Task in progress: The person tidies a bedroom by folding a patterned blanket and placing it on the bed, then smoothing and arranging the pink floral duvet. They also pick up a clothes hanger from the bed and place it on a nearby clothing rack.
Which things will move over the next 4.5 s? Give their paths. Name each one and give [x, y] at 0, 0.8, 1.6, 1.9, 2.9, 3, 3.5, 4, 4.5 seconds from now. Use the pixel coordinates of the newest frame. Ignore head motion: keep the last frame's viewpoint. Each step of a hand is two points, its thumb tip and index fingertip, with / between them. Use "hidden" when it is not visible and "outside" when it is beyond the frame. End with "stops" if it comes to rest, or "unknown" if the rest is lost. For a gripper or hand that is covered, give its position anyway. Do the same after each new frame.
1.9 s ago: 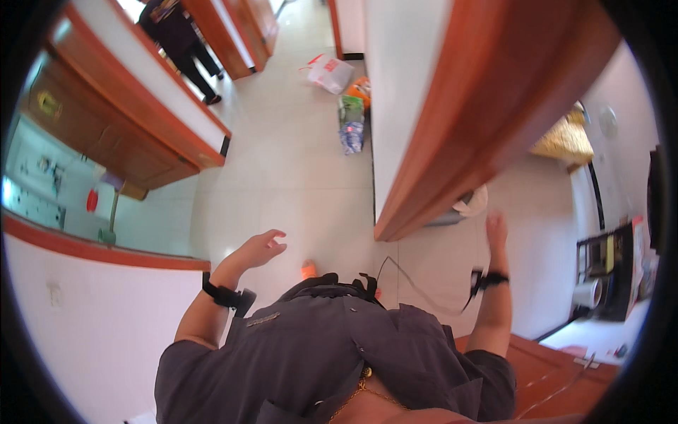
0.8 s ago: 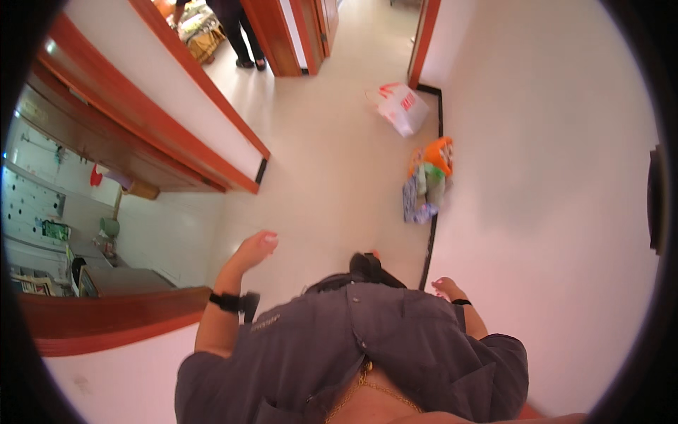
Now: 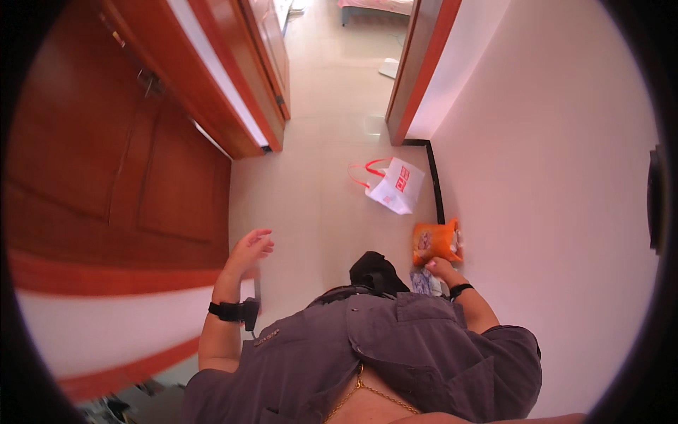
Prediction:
left hand: [267, 238]/[271, 234] [282, 59]/[285, 62] outside/[321, 0] outside outside outside outside outside [452, 8]/[459, 9]
right hand: [425, 266]/[430, 267] [376, 96]/[380, 99] [385, 47]/[388, 52] [385, 29]/[387, 33] [413, 9]/[413, 13] [415, 8]/[415, 11] [446, 5]/[451, 7] [458, 16]/[468, 17] [459, 16]/[467, 15]

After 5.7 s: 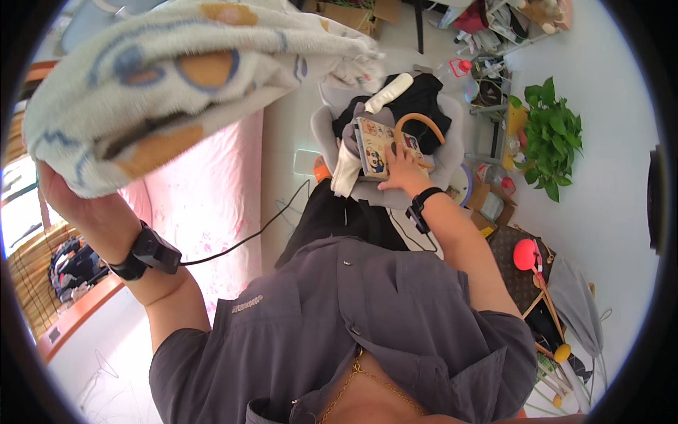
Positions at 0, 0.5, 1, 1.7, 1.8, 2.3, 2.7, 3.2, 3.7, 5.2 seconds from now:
white patterned blanket: [185, 85] [236, 229] [236, 243] [241, 267] [240, 260] [244, 203] [199, 161] [180, 107] [173, 55] outside
tablet in cartoon case: [381, 148] [394, 140] stops
left hand: [40, 135]/[63, 96] [189, 293]/[184, 285] [252, 369]/[246, 362] [212, 343]/[213, 318] [218, 337]/[217, 315] [193, 287]/[185, 253] [106, 217]/[104, 186] [85, 140]/[93, 121] [73, 86]/[83, 72] outside
right hand: [386, 184]/[390, 148] [251, 209]/[256, 215] [227, 246]/[225, 231] [236, 299]/[239, 290] [233, 295]/[236, 286] [218, 231]/[225, 226] [188, 168]/[199, 168] [179, 105]/[190, 109] [219, 17]/[228, 27] outside

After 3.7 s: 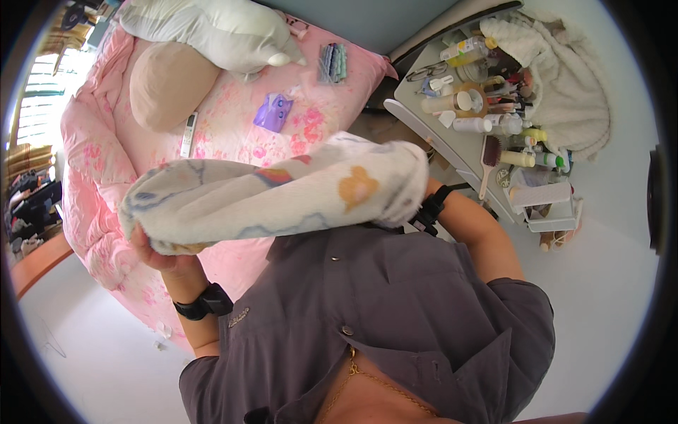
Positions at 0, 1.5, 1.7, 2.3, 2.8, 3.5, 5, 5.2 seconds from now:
white patterned blanket: [281, 196] [374, 13] stops
white folding mirror: [545, 204] [545, 204] [545, 204] [532, 204] [530, 213] [524, 225] [532, 210] [532, 211]
left hand: [133, 228]/[142, 185] [446, 1]/[448, 9] [469, 9]/[471, 18] [463, 24]/[462, 34] [464, 38]/[465, 48] [464, 43]/[464, 52] [488, 64]/[485, 73] [490, 66]/[489, 74]
right hand: [351, 183]/[347, 185] [443, 132]/[432, 138] [464, 154]/[457, 168] [560, 177]/[573, 177] [555, 209]/[568, 192] [572, 222]/[574, 219] [556, 216]/[567, 183] [559, 216]/[566, 182]

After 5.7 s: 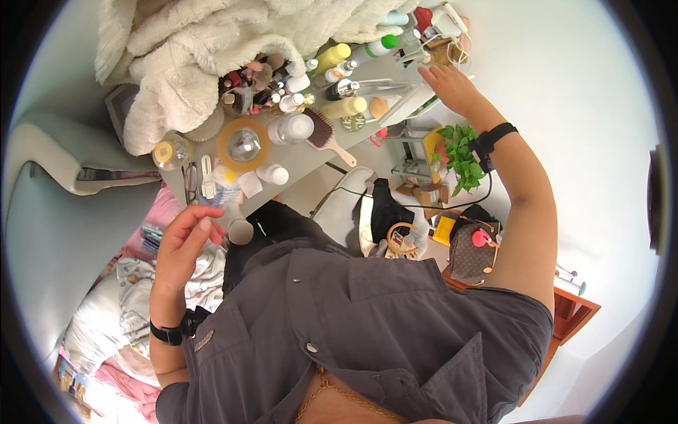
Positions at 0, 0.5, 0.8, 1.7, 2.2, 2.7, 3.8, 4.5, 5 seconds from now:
white folding mirror: [409, 104] [414, 100] [413, 98] [425, 97] [442, 89] [415, 108] [432, 126] [438, 141] [438, 141]
left hand: [209, 221]/[220, 216] [214, 221]/[225, 215] [214, 222]/[226, 218] [402, 120]/[406, 97] [432, 98]/[427, 70] [431, 86]/[418, 75] [432, 87]/[422, 67] [340, 210]/[336, 207] [313, 233]/[307, 232]
right hand: [437, 87]/[423, 68] [437, 90]/[453, 68] [435, 89]/[456, 70] [436, 86]/[451, 66] [473, 83]/[470, 80] [463, 78]/[468, 70] [426, 106]/[417, 106] [373, 218]/[370, 222] [354, 245]/[358, 247]

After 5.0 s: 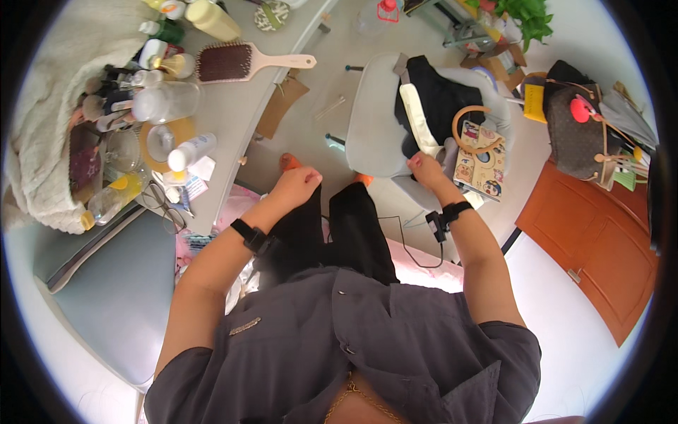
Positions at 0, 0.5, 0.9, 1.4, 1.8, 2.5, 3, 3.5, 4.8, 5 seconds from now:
clear bottle with white cap: [333, 105] [333, 105] [336, 105] [330, 122] [325, 159] [145, 231] [135, 136] [130, 123] [127, 143] [127, 143]
left hand: [320, 177]/[316, 176] [315, 130]/[310, 129] [331, 116]/[326, 109] [333, 133]/[323, 126] [333, 160]/[321, 145] [161, 220]/[142, 216] [149, 143]/[131, 144] [148, 135]/[136, 135] [400, 236]/[396, 223] [393, 242]/[388, 232]
right hand: [407, 163]/[415, 163] [401, 128]/[408, 113] [404, 130]/[409, 114] [403, 128]/[410, 112] [387, 139]/[392, 126] [396, 187]/[397, 173] [374, 203]/[376, 186] [375, 212]/[379, 195] [485, 178]/[475, 177] [488, 184]/[482, 180]

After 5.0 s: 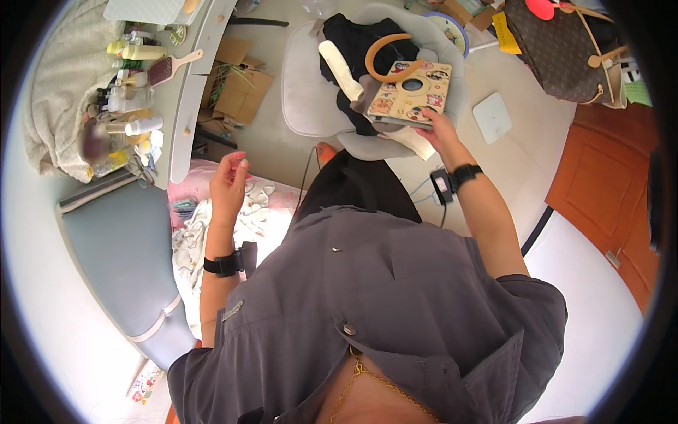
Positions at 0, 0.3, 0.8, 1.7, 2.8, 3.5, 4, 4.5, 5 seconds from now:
white patterned blanket: [238, 223] [238, 223] [238, 223] [238, 223] [238, 223] [238, 223] [217, 240] [219, 258] [364, 302]
tablet in cartoon case: [411, 90] [425, 124] [294, 123] [313, 95] [315, 97] [315, 97] hidden hidden hidden
left hand: [245, 161]/[245, 155] [286, 162]/[290, 157] [278, 150]/[282, 141] [309, 120]/[306, 116] [364, 281]/[362, 278] [399, 308]/[399, 303] [383, 332]/[385, 326] [353, 333]/[353, 322] [369, 353]/[359, 348]
right hand: [425, 112]/[421, 111] [447, 156]/[444, 149] [340, 143]/[337, 147] [417, 204]/[421, 202] [374, 177]/[367, 169] [277, 279]/[277, 272] [212, 260]/[212, 255] [268, 301]/[262, 296] [392, 360]/[396, 350]

